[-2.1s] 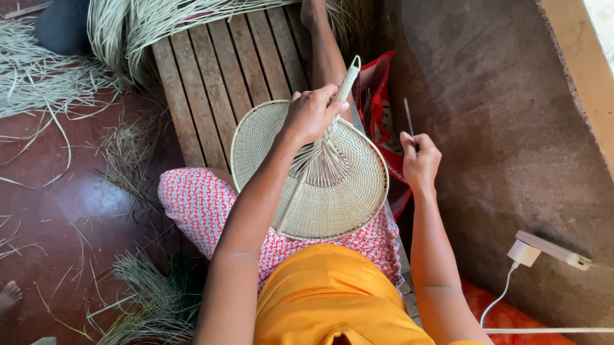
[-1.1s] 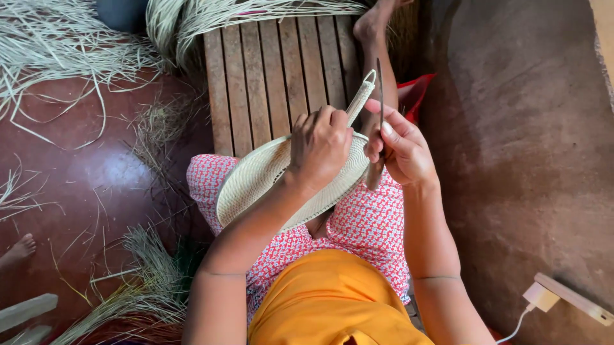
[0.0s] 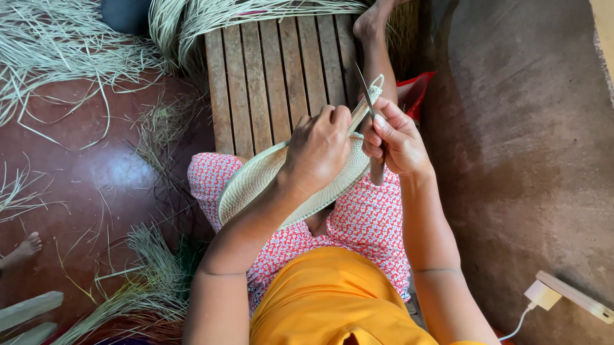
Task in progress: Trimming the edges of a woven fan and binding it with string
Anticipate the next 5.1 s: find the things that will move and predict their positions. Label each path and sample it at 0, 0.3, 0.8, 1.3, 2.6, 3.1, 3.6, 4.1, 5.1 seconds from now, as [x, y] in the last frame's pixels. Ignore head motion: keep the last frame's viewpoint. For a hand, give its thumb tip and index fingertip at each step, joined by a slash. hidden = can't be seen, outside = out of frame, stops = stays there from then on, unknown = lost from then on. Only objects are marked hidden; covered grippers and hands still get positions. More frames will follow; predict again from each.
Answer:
round woven straw fan: [283, 177] [284, 177] [281, 175] [313, 197] [282, 178] [277, 172] [298, 188] [307, 187] [304, 191]
curved knife with wooden handle: [374, 123] [373, 120] [374, 118] [374, 119] [371, 121] [372, 122] [382, 131] [388, 134] [387, 135]
left hand: [342, 136]/[344, 124] [344, 138]/[342, 130] [345, 130]/[340, 134] [341, 124]/[341, 129] [361, 135]/[353, 136] [356, 136]/[365, 122] [339, 155]/[328, 149] [358, 136]/[351, 136] [371, 138]/[357, 140]
right hand: [375, 121]/[366, 101] [375, 119]/[366, 100] [375, 115]/[366, 95] [375, 117]/[366, 95] [372, 116]/[363, 95] [372, 118]/[365, 98] [386, 125]/[377, 108] stops

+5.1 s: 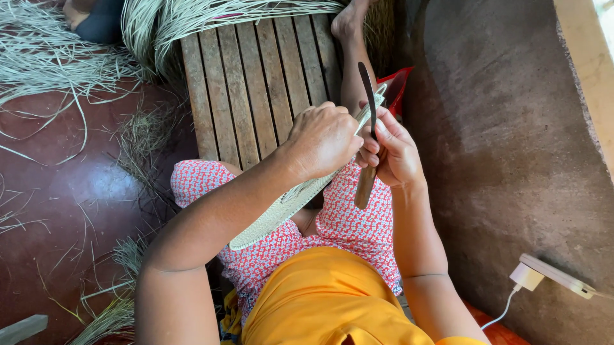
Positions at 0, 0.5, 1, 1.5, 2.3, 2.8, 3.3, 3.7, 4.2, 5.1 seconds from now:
round woven straw fan: [295, 195] [296, 194] [296, 197] [301, 195] [305, 197] [316, 198] [315, 204] stops
curved knife with wooden handle: [373, 134] [377, 136] [376, 136] [382, 140] [381, 144] [395, 150] [397, 150] [398, 151] stops
left hand: [358, 138]/[345, 140] [361, 130]/[347, 136] [357, 142]/[347, 144] [357, 155]/[350, 159] [367, 116]/[358, 118] [370, 142]/[365, 140] [372, 150]/[368, 146] [378, 141]/[373, 140] [382, 139]/[372, 144] [395, 128]/[386, 132]
right hand: [376, 125]/[363, 106] [380, 128]/[365, 106] [377, 128]/[366, 107] [383, 136]/[374, 116] [385, 144]/[375, 128] [399, 145]/[386, 125] [401, 145]/[390, 128] stops

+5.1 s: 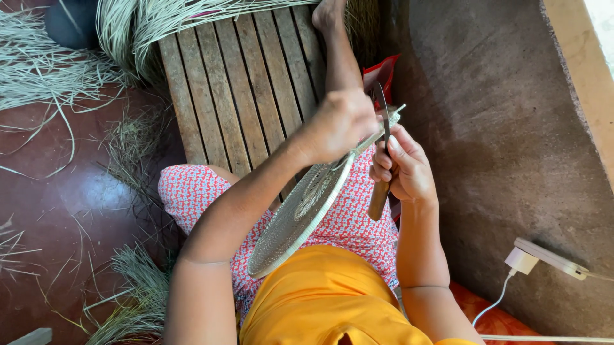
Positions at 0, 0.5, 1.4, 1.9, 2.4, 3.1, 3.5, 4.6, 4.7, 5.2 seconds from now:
round woven straw fan: [307, 203] [317, 206] [325, 210] [321, 212] [318, 209] [258, 204] [242, 220] [266, 194] [267, 194] [271, 199]
curved knife with wooden handle: [387, 148] [396, 155] [400, 156] [398, 156] [394, 159] [324, 153] [290, 147] [298, 156] [299, 156] [302, 164]
small bunch of straw trimmings: hidden [373, 124] [380, 137] [361, 131] [342, 126] [288, 133] [267, 139] [260, 125] [261, 125] [271, 125]
left hand: [380, 120]/[371, 125] [370, 132]/[368, 144] [381, 151]/[377, 155] [389, 134]/[385, 143] [345, 136]/[348, 146] [292, 148]/[282, 149] [272, 152]/[263, 150] [270, 133]/[268, 135] [272, 133]/[269, 135] [277, 138]/[269, 139]
right hand: [390, 141]/[377, 123] [399, 145]/[389, 126] [405, 145]/[397, 131] [401, 148]/[390, 132] [398, 153]/[381, 124] [329, 155]/[313, 114] [293, 141]/[277, 107] [293, 143]/[283, 117] stops

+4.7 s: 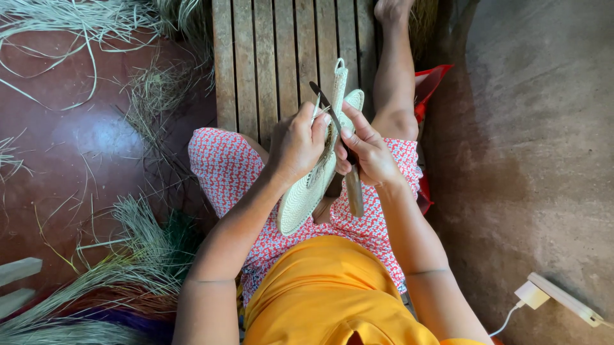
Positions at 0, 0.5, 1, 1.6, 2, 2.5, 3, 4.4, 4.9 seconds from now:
round woven straw fan: [315, 177] [316, 182] [294, 145] [284, 160] [293, 147] [312, 111] [314, 108] [293, 110] [293, 110]
curved knife with wooden handle: [345, 146] [346, 154] [375, 145] [353, 177] [358, 168] [376, 132] [371, 132] hidden hidden
small bunch of straw trimmings: [316, 105] [327, 108] [273, 74] [232, 110] [228, 107] [254, 105] [269, 107] [351, 117] [405, 122]
left hand: [325, 116]/[321, 118] [330, 122]/[321, 122] [280, 80]/[274, 84] [241, 111]/[239, 117] [239, 107]/[240, 114] [254, 110]/[251, 110] [272, 113]/[271, 117] [360, 122]/[358, 127] [411, 125]/[412, 138]
right hand: [344, 132]/[340, 103] [339, 129]/[337, 103] [378, 118]/[372, 109] [343, 149]/[354, 149] [345, 138]/[358, 131] [377, 112]/[377, 107] [366, 133]/[375, 123] [364, 124]/[365, 121] [450, 161]/[444, 163]

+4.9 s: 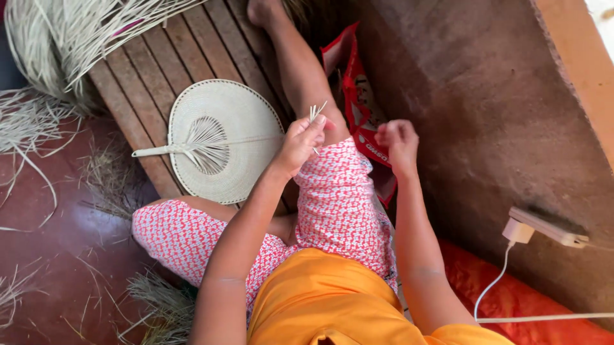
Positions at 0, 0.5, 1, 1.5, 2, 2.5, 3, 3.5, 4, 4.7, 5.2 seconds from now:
round woven straw fan: [223, 142] [223, 142] [223, 142] [223, 142] [230, 135] [234, 141] [242, 153] stops
small bunch of straw trimmings: [316, 115] [361, 109] [376, 130] hidden hidden hidden hidden hidden hidden hidden hidden
red bag: [357, 101] [363, 103] [368, 97] [363, 96] [350, 44] stops
left hand: [322, 116]/[332, 127] [367, 114]/[375, 125] [390, 134]/[391, 137] [399, 131]/[394, 115] [206, 144]/[196, 133] [176, 159]/[167, 143] [194, 153]/[194, 152] [185, 118]/[187, 115] [97, 24]/[100, 23] outside outside
right hand: [390, 123]/[387, 126] [388, 156]/[383, 153] [407, 139]/[402, 137] [401, 141]/[401, 142] [386, 130]/[391, 124] [313, 105]/[345, 94] [310, 74]/[332, 39] [297, 68]/[326, 31] [298, 74]/[324, 26] [298, 82]/[322, 32] [299, 76]/[324, 29]

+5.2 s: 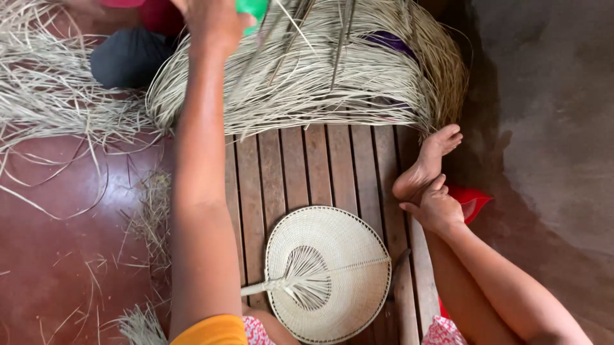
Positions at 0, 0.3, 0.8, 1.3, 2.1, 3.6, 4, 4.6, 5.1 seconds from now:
white-wrapped bundle of colored strands: [249, 10] [305, 68] [289, 79] stops
long pink string: hidden hidden [287, 127] [297, 138] outside [286, 310] outside [397, 278] outside
left hand: [259, 25]/[252, 12] [305, 132]/[306, 106] [286, 145]/[285, 144] [293, 154]/[291, 161] outside unknown
right hand: [401, 205]/[446, 175] [405, 205]/[450, 176] [405, 202]/[451, 176] [405, 203]/[449, 175] outside [520, 271]/[518, 274] [537, 269]/[548, 272] [404, 295]/[399, 280] outside

